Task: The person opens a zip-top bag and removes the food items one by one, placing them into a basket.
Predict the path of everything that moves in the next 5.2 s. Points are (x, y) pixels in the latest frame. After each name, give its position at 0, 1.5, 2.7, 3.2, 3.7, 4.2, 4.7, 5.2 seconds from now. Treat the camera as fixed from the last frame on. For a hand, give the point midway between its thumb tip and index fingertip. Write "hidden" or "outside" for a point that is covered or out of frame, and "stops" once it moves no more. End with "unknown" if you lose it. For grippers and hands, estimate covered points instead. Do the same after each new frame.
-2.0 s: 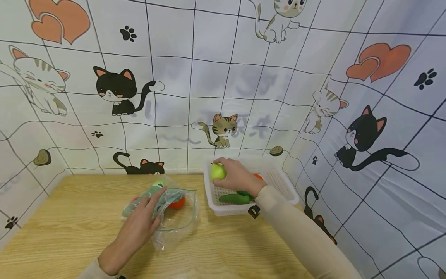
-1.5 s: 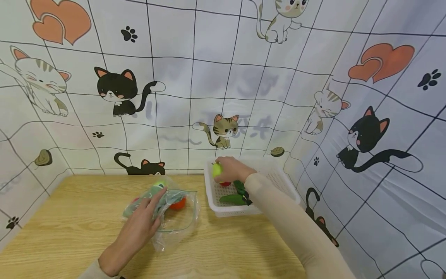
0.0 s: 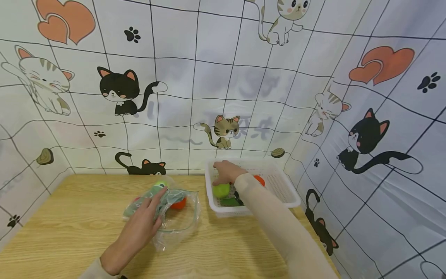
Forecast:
orange persimmon: (178, 203) (178, 203) (178, 203) (182, 209) (182, 212) (180, 215) stops
clear zip-top bag: (169, 212) (168, 217) (165, 221) stops
left hand: (167, 203) (181, 199) (179, 198) (179, 200) (175, 202) stops
right hand: (215, 175) (191, 203) (189, 211) (189, 211) (187, 213) (184, 216) (181, 220) (182, 218)

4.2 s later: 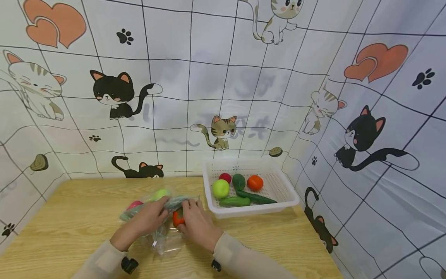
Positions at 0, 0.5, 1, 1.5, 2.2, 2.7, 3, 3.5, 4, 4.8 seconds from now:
orange persimmon: (178, 218) (178, 221) (179, 220) (180, 217) (188, 207) (201, 192) (211, 183) (228, 172) (247, 170) (270, 190)
right hand: (183, 218) (180, 222) (180, 221) (181, 219) (188, 208) (201, 193) (211, 184) (229, 174) (250, 172) (269, 189)

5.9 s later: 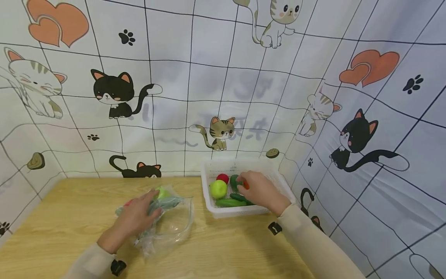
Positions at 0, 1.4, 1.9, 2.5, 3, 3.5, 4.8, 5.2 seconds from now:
light green pear: (163, 194) (163, 194) (163, 194) (163, 194) (170, 211) (171, 214) (174, 216) (180, 212)
left hand: (163, 200) (168, 202) (168, 201) (166, 200) (160, 208) (161, 204) (160, 210) (164, 205)
right hand: (240, 185) (181, 221) (175, 226) (180, 220) (179, 215) (175, 215) (179, 217) (183, 214)

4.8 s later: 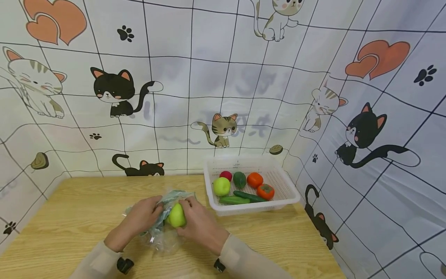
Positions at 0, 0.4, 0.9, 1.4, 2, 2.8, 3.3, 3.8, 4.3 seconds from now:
light green pear: (176, 215) (181, 212) (186, 208) (196, 199) (224, 183) (250, 183) (244, 187) stops
left hand: (163, 209) (167, 204) (166, 199) (164, 201) (160, 204) (158, 208) (157, 213) (158, 214) (152, 212)
right hand: (182, 216) (186, 212) (190, 208) (198, 200) (228, 184) (253, 185) (254, 183) (247, 180) (217, 194)

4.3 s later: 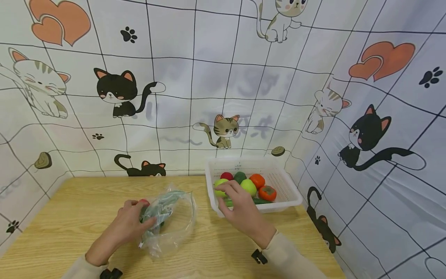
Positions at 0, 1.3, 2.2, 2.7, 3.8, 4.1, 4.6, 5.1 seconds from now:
dark green lime: (156, 224) (163, 225) (170, 222) (171, 223) (186, 210) (195, 202) (214, 188) (225, 185)
left hand: (154, 212) (155, 208) (162, 216) (159, 212) (159, 207) (159, 206) (159, 206) (162, 203)
right hand: (219, 195) (175, 227) (170, 222) (174, 224) (189, 212) (198, 205) (216, 190) (226, 188)

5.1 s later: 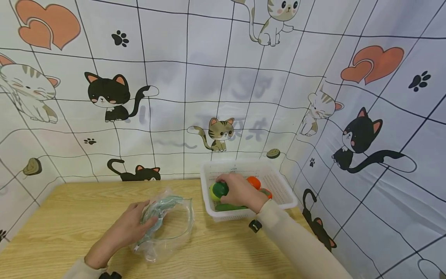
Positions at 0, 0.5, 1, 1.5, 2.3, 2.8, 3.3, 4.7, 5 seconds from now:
dark green lime: (220, 189) (216, 193) (213, 194) (217, 200) stops
left hand: (156, 208) (160, 207) (162, 207) (163, 209) (163, 209) (163, 210) (162, 211) (154, 224) (156, 224)
right hand: (221, 191) (219, 195) (217, 195) (216, 197) (200, 199) (179, 222) (174, 225) (170, 222) (170, 223)

